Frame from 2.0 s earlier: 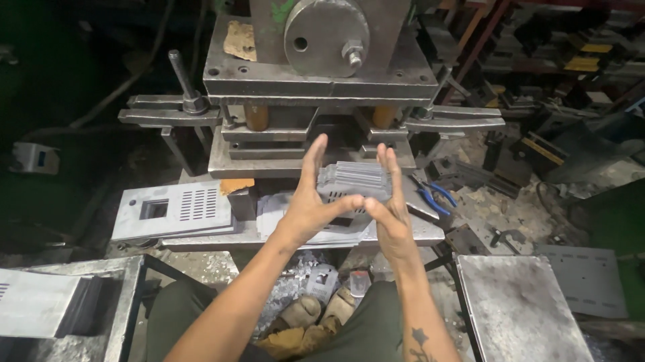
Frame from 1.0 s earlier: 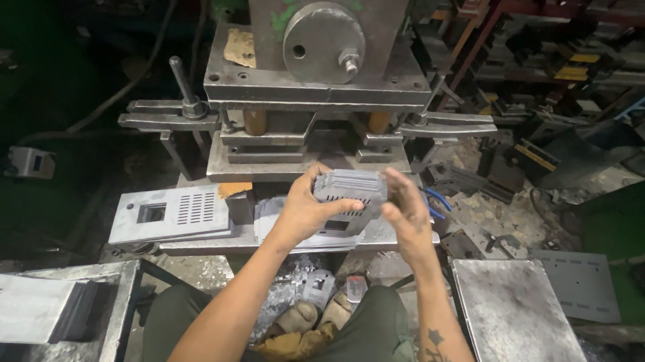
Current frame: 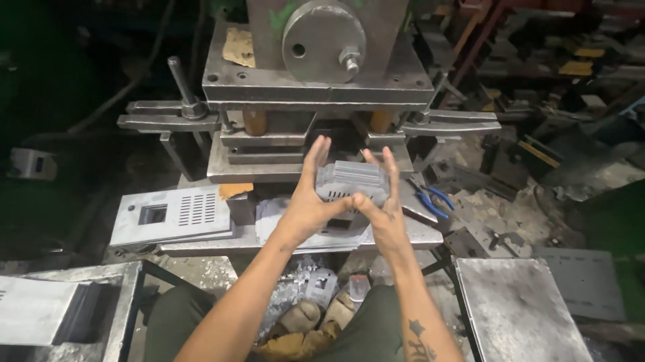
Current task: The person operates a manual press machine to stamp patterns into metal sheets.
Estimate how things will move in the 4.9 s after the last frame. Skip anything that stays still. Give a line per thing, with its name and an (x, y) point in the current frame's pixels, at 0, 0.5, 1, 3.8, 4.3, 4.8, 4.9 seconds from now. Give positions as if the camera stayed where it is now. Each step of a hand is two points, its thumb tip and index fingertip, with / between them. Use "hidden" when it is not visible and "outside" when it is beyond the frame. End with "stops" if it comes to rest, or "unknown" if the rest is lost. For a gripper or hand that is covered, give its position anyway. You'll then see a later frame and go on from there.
stack of slotted metal plates: (352, 191) (349, 191) (350, 193) outside outside (468, 283) (468, 283)
left hand: (354, 201)/(326, 140) (352, 204)/(339, 182) (352, 206)/(340, 182) unknown
right hand: (353, 196)/(383, 148) (362, 200)/(368, 180) (350, 216)/(354, 206) (518, 327)/(513, 348) (512, 340)/(521, 348) (490, 353)/(477, 356) (457, 339)/(445, 336)

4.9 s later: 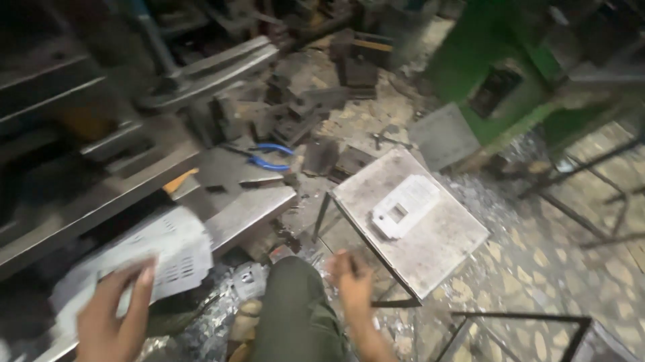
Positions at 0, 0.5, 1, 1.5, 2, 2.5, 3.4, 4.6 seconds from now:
stack of slotted metal plates: (136, 269) (188, 245) outside outside (33, 280) (83, 247) (101, 232) (104, 239)
left hand: (155, 276)/(153, 264) (202, 213)/(187, 212) outside outside (18, 309)/(27, 277) (75, 276)/(11, 268) (84, 261)/(23, 243) (81, 258)/(18, 246)
right hand: (347, 252)/(339, 254) (229, 282)/(224, 285) outside/(6, 361) outside/(88, 360) (66, 299)/(74, 255) (111, 248)/(79, 217) (136, 229)/(157, 184) (150, 231)/(162, 190)

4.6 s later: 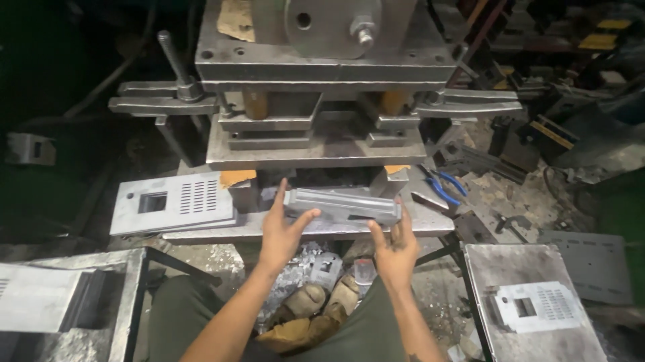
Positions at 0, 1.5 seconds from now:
stack of slotted metal plates: (341, 210) (340, 242)
left hand: (317, 213)/(284, 180) (343, 220)/(326, 195)
right hand: (370, 224)/(394, 198) (371, 268)/(371, 262)

